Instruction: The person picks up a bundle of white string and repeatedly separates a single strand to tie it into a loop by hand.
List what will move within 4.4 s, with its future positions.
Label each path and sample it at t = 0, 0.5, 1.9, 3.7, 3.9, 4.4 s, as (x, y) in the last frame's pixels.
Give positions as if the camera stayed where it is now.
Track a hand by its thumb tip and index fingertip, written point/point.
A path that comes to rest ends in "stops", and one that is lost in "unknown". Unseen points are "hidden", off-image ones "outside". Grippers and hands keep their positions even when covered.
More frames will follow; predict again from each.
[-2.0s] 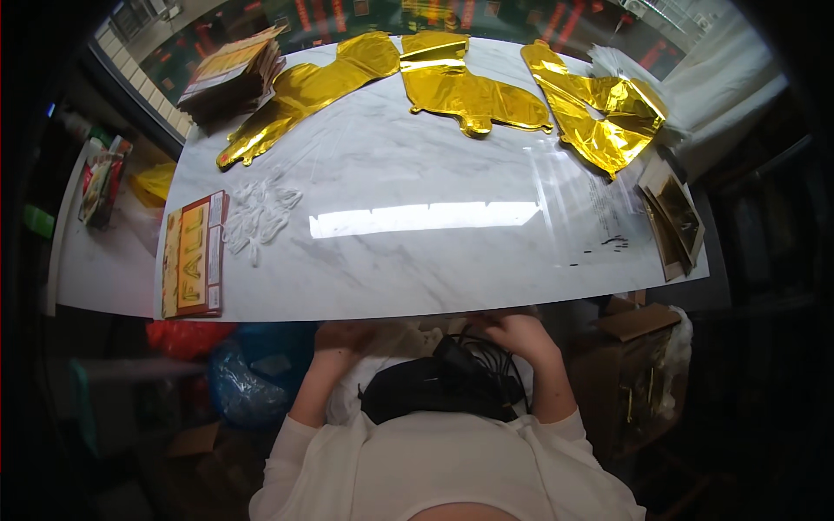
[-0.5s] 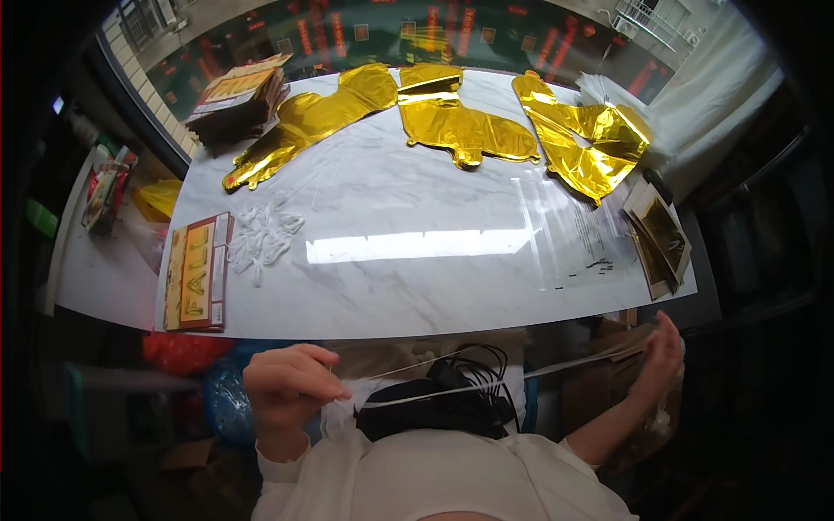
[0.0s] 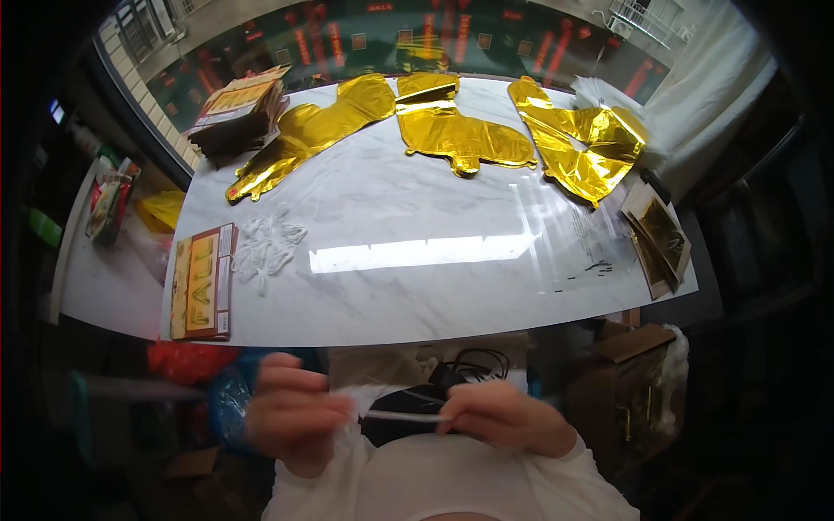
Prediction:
white string strand: (397, 415) (425, 414) (441, 375) (448, 391) (438, 391) (267, 296)
left hand: (343, 407)/(339, 402) (462, 438)/(465, 351) (421, 372)/(424, 343) (444, 393)/(458, 390) (432, 395)/(442, 383) (269, 312)/(268, 298)
right hand: (459, 419)/(448, 411) (456, 428)/(450, 422) (464, 407)/(465, 385) (453, 394)/(458, 379) (444, 406)/(447, 397) (456, 400)/(458, 361)

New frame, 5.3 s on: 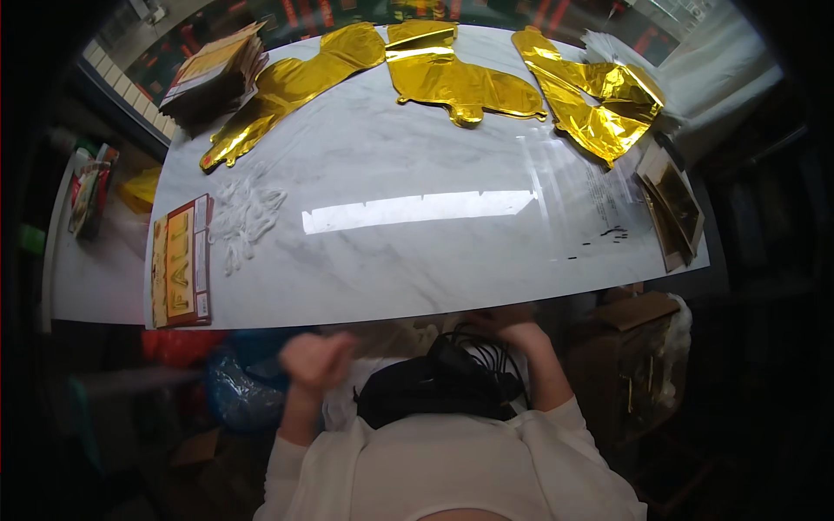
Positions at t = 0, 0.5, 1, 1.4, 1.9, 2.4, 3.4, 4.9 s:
white string strand: hidden hidden hidden (439, 364) (566, 376) (448, 396) (442, 445) hidden
left hand: (335, 340)/(332, 333) (394, 323)/(393, 319) (394, 340)/(389, 334) (428, 362)/(423, 359) (395, 389)/(408, 393) (429, 439)/(443, 439) (441, 443)/(450, 418) (455, 403)/(469, 379)
right hand: (468, 319)/(475, 306) (472, 325)/(473, 317) (481, 325)/(482, 316) (470, 383)/(468, 380) (724, 349)/(720, 357) (519, 445)/(539, 320) (460, 460)/(453, 449) (447, 400)/(452, 392)

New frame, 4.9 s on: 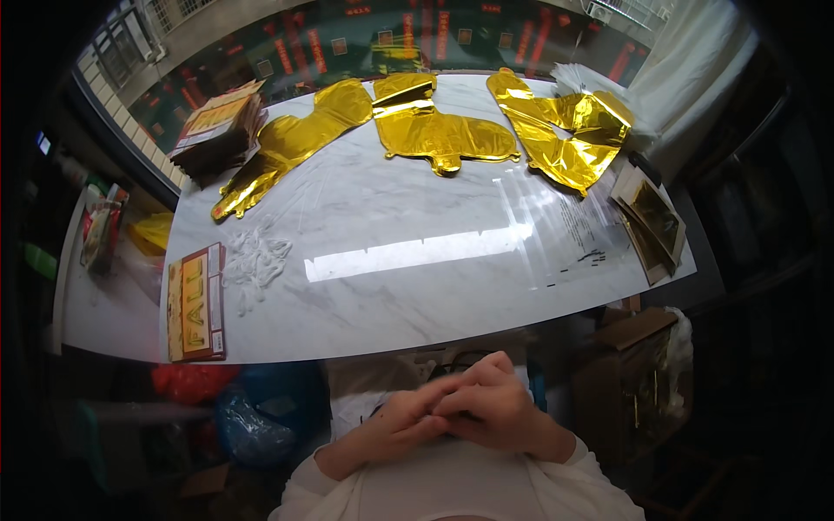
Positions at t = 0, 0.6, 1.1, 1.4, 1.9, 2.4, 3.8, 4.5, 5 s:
white string strand: hidden (431, 393) (307, 359) (217, 304) (239, 288) (229, 305) stops
white string strand: hidden hidden hidden hidden hidden hidden hidden (438, 468) (527, 404)
left hand: (447, 420)/(461, 400) (423, 380)/(448, 385) (286, 338)/(308, 350) (209, 311)/(215, 311) (237, 291)/(235, 288) (306, 366)/(301, 360) (424, 355)/(416, 348) (450, 440)/(472, 396) (367, 411)/(376, 403)
right hand: (441, 420)/(444, 410) (440, 417)/(429, 409) (465, 404)/(474, 392) (566, 473)/(583, 449) outside (534, 355)/(532, 357) (473, 341)/(478, 318) (474, 480)/(470, 479) (713, 353)/(706, 364)

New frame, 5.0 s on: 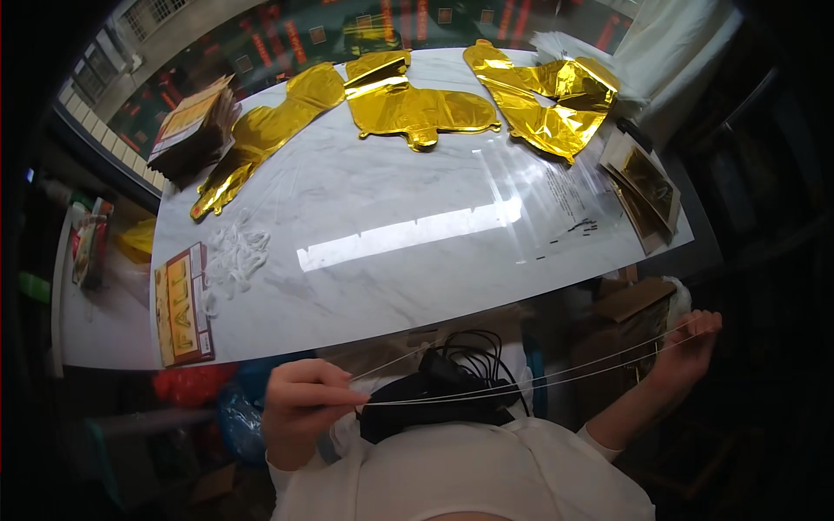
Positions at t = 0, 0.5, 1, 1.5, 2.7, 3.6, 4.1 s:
white string strand: (521, 387) (468, 375) (406, 358) (439, 434) (412, 383) (436, 379) (313, 341)
left hand: (355, 402)/(363, 393) (450, 445)/(457, 431) (253, 364)/(241, 353) (468, 454)/(481, 381) (344, 390)/(370, 395) (419, 377)/(443, 385) (293, 330)/(311, 333)
right hand: (716, 326)/(709, 338) (435, 455)/(403, 394) (571, 329)/(563, 336) (466, 453)/(447, 453) (436, 393)/(425, 374) (450, 384)/(449, 378) (442, 387)/(433, 375)

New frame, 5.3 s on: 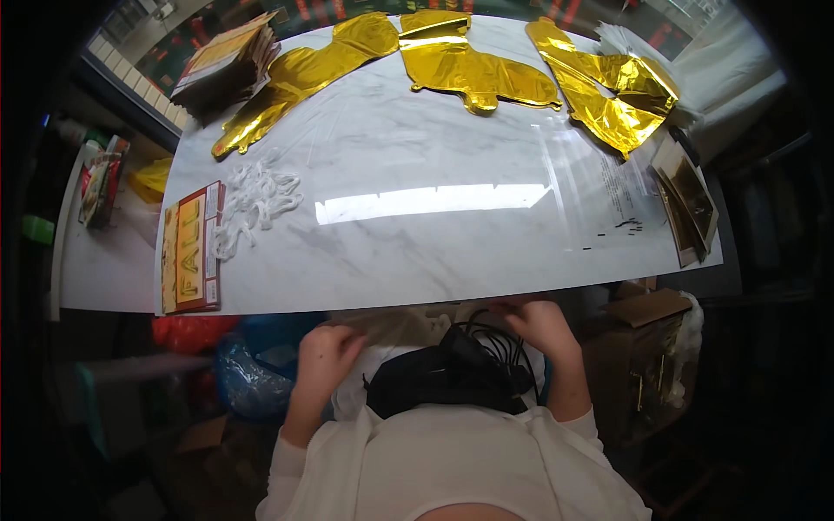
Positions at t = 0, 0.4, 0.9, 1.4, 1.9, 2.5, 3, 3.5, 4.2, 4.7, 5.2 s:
white string strand: hidden hidden hidden hidden (424, 334) (576, 373) (452, 376) (404, 350) (462, 366) (481, 406) (446, 367)
left hand: (359, 340)/(354, 335) (362, 327)/(354, 317) (371, 325)/(368, 319) (351, 328)/(351, 322) (395, 356)/(394, 356) (456, 374)/(458, 367) (411, 397)/(421, 398) (251, 344)/(230, 330) (404, 379)/(408, 385) (470, 408)/(470, 412) (438, 359)/(443, 296)
right hand: (506, 313)/(498, 302) (503, 316)/(497, 305) (502, 319)/(496, 308) (495, 322)/(491, 312) (457, 357)/(456, 350) (719, 370)/(710, 378) (653, 358)/(689, 309) (552, 341)/(540, 345) (530, 389)/(529, 384) (439, 391)/(462, 329) (460, 379)/(464, 368)

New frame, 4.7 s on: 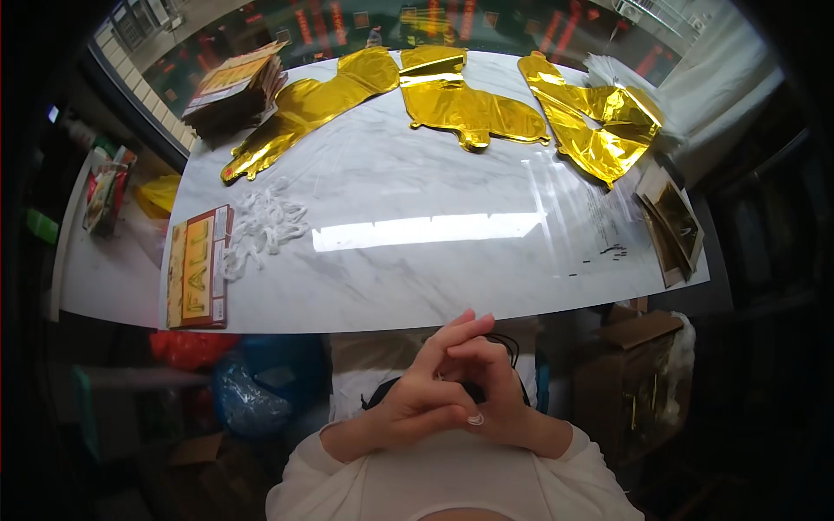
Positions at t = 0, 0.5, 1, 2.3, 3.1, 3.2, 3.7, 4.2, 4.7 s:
white string strand: (474, 418) (442, 383) (448, 372) hidden hidden hidden hidden hidden hidden
white string strand: hidden hidden hidden hidden hidden (434, 365) (509, 433) (526, 371) (425, 403)
left hand: (465, 417)/(464, 423) (435, 375)/(438, 319) (438, 353)/(456, 370) (379, 364)/(382, 355) (385, 357)/(384, 352) (406, 374)/(407, 377) (486, 419)/(481, 421) (358, 372)/(364, 368) (392, 401)/(385, 398)
right hand: (435, 407)/(456, 349) (454, 395)/(458, 383) (452, 391)/(445, 387) (511, 335)/(506, 323) (485, 351)/(485, 343) (471, 363)/(469, 354) (545, 450)/(539, 444) (706, 337)/(701, 331) (477, 418)/(462, 403)

